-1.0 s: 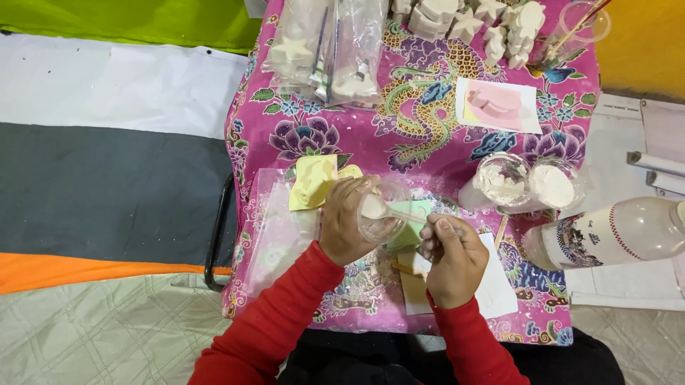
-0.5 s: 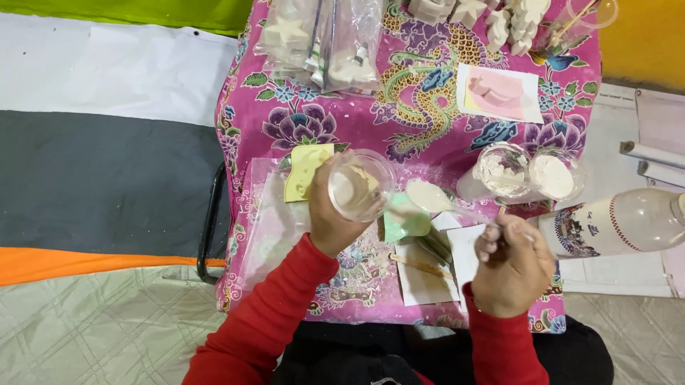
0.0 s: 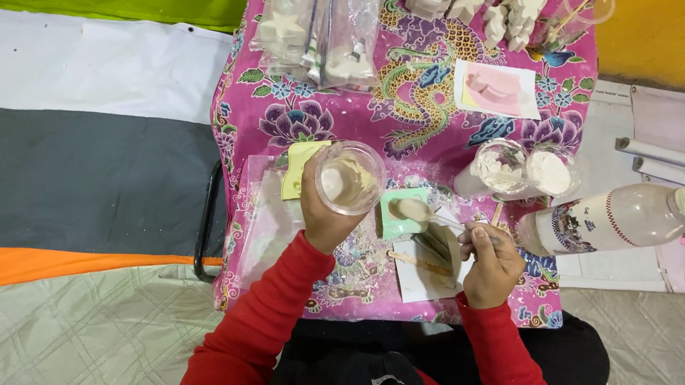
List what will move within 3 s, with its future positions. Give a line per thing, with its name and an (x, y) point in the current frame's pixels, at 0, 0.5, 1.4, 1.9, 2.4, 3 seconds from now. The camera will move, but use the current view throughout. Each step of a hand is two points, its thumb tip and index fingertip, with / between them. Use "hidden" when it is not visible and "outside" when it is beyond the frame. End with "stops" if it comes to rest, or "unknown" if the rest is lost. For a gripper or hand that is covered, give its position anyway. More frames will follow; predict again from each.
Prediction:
right hand: (479, 228)/(473, 224) (464, 230)/(454, 228) (463, 227)/(457, 228) (458, 227)/(451, 227) stops

